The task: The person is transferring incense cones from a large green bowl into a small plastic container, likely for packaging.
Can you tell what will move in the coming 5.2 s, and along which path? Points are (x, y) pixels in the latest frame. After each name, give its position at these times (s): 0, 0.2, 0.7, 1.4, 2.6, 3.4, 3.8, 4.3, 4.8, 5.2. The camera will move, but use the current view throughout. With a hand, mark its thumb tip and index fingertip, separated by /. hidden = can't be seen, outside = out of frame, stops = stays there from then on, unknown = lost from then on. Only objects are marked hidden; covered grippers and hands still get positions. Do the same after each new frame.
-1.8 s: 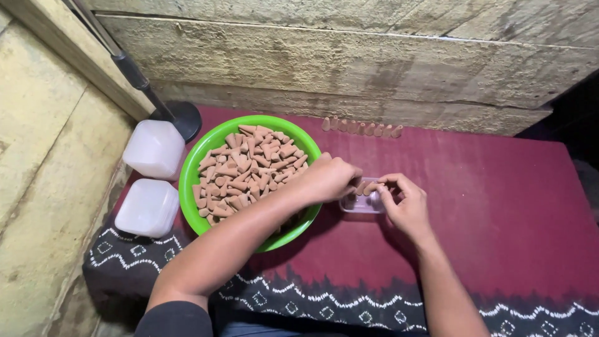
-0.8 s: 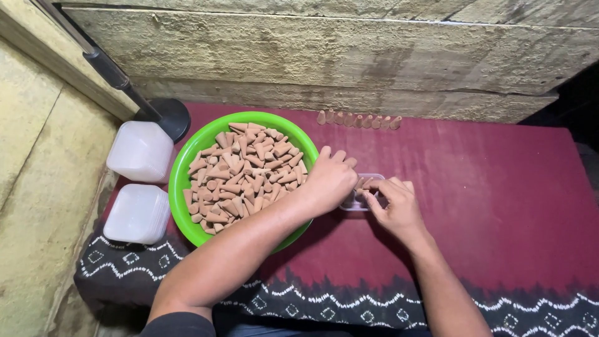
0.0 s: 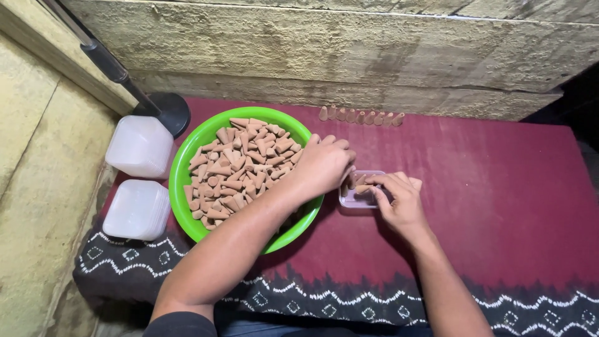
brown incense cone: (363, 188) (368, 183) (375, 178) (354, 192) (353, 192) stops
left hand: (351, 169)/(347, 164) (362, 173)/(359, 169) (368, 187)/(369, 177) (351, 155)/(350, 152) (348, 156)/(349, 151) (349, 157)/(349, 152) (347, 155)/(346, 154) (251, 161)/(264, 154) (219, 198)/(215, 177) (218, 204)/(212, 180)
right hand: (371, 189)/(366, 183) (378, 184)/(373, 178) (383, 183)/(386, 170) (360, 187)/(357, 185) (357, 189)/(356, 183) (354, 190)/(350, 184) (366, 185)/(361, 180) (363, 183)/(352, 187) (247, 189)/(255, 151) (244, 229)/(226, 223)

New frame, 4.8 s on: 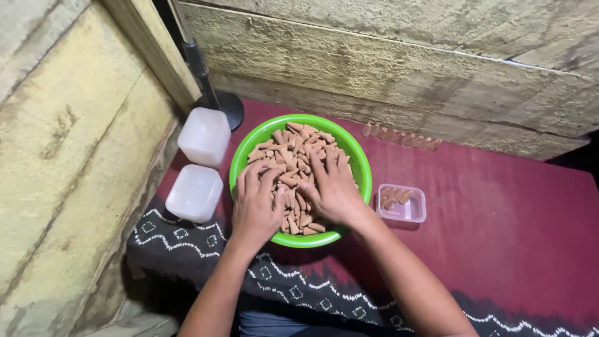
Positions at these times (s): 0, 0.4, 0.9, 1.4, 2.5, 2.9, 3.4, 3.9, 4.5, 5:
left hand: (280, 191)/(281, 171) (285, 195)/(280, 173) (313, 223)/(323, 201) (293, 155)/(324, 142) (324, 197)/(318, 190) (319, 163)/(329, 154) (316, 150)/(319, 144) (299, 132)/(297, 126) (295, 128)/(294, 122) (295, 127)/(295, 122)
right hand: (303, 186)/(313, 154) (304, 220)/(289, 213) (341, 238)/(336, 232) (342, 238)/(336, 231) (343, 238)/(336, 230) (343, 238)/(336, 231) (343, 239)/(336, 230) (332, 175)/(330, 168) (320, 138)/(315, 131) (313, 145)/(315, 137)

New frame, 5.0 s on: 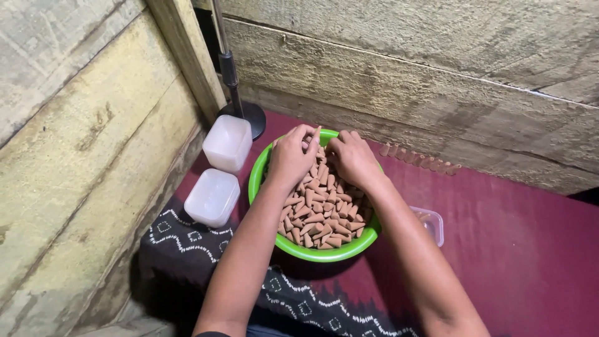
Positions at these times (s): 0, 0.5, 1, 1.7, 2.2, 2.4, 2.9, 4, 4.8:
brown incense cone: (317, 132) (318, 134) (315, 134) (327, 145) (329, 145) (330, 146) (330, 146) (318, 134) hidden
brown incense cone: hidden hidden (328, 158) (337, 146) (335, 146) (335, 146) (334, 146) (415, 178) (442, 221)
left hand: (317, 141)/(317, 135) (318, 142)/(316, 137) (317, 142)/(315, 138) (324, 147)/(328, 139) (325, 149)/(330, 141) (326, 148)/(330, 141) (327, 149)/(332, 141) (315, 142)/(317, 128) (427, 220)/(429, 213)
right hand: (331, 159)/(333, 152) (329, 162)/(323, 147) (332, 164)/(330, 153) (345, 150)/(348, 129) (341, 150)/(343, 131) (342, 151)/(343, 132) (341, 151)/(343, 132) (414, 179)/(412, 171) (446, 221)/(448, 217)

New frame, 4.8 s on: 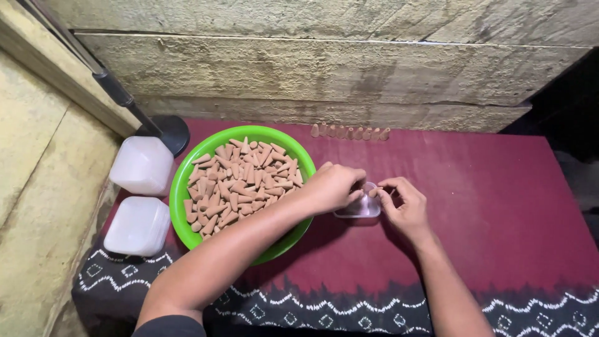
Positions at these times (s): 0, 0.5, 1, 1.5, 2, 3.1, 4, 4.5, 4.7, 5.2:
brown incense cone: (374, 191) (372, 194) (365, 198) (363, 199) (360, 200) hidden hidden hidden hidden hidden
left hand: (359, 193)/(360, 186) (357, 195)/(356, 195) (357, 189)/(356, 192) (355, 191)/(356, 190) (356, 201)/(355, 190) (357, 173)/(348, 177) (207, 206)/(201, 180) (215, 210)/(205, 184) (220, 211)/(208, 183) (195, 228)/(173, 181)
right hand: (378, 190)/(379, 185) (374, 193)/(375, 190) (369, 198)/(368, 194) (366, 202)/(365, 196) (366, 203)/(364, 194) (384, 184)/(387, 198) (246, 219)/(259, 180) (217, 227)/(204, 193) (237, 188)/(225, 166) (209, 195)/(209, 177)

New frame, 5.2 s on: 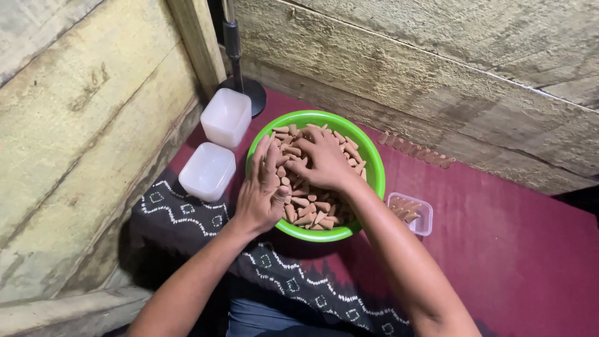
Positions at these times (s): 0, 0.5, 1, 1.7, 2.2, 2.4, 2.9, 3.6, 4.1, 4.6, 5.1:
green plastic bowl of incense cones: (315, 176) (315, 176) (315, 176) (315, 176) (315, 176) (315, 176) (303, 200) (302, 210) (302, 209) (314, 181) (323, 160)
brown incense cone: hidden hidden hidden hidden hidden hidden (348, 125) (335, 136) hidden hidden hidden
left hand: (285, 192)/(276, 143) (286, 186)/(275, 141) (290, 183)/(280, 141) (295, 194)/(284, 145) (299, 194)/(291, 148) (291, 181)/(288, 149) (246, 216)/(225, 178) (246, 230)/(222, 196) (240, 226)/(222, 199) (248, 184)/(250, 161) (291, 183)/(285, 153)
right hand: (288, 166)/(291, 149) (342, 196)/(334, 190) (276, 159)/(279, 139) (295, 224)/(283, 204) (331, 163)/(318, 151) (351, 173)/(341, 157) (358, 191)/(356, 170) (334, 132)/(339, 130) (351, 165)/(343, 148) (367, 153)/(363, 134) (330, 152)/(327, 133)

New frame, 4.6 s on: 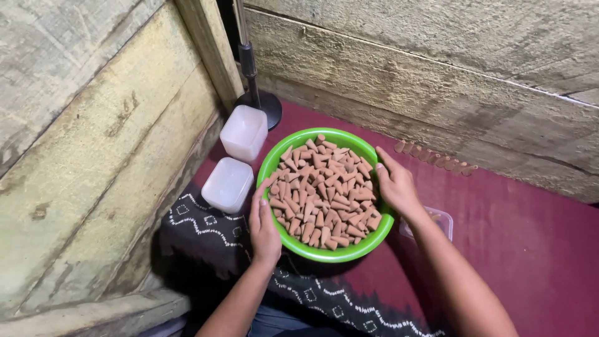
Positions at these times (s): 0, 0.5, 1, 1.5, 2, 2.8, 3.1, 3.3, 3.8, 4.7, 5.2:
green plastic bowl of incense cones: (326, 195) (334, 175) stops
left hand: (262, 200)/(264, 178) (302, 199)/(296, 171) (354, 219)/(366, 187) (343, 144)/(344, 129) (297, 117)/(309, 114) (287, 110)/(304, 107) (284, 109)/(306, 110) (290, 113)/(308, 114) (315, 148)/(303, 141) (309, 148)/(302, 139) (308, 150)/(308, 145)
right hand: (380, 165)/(375, 146) (341, 166)/(338, 147) (377, 170)/(368, 158) (375, 168)/(370, 154) (303, 162)/(309, 138) (313, 167)/(310, 144) (286, 190)/(291, 176) (310, 192)/(306, 180) (339, 177)/(349, 151) (321, 158)/(323, 150) (332, 149)/(334, 141)

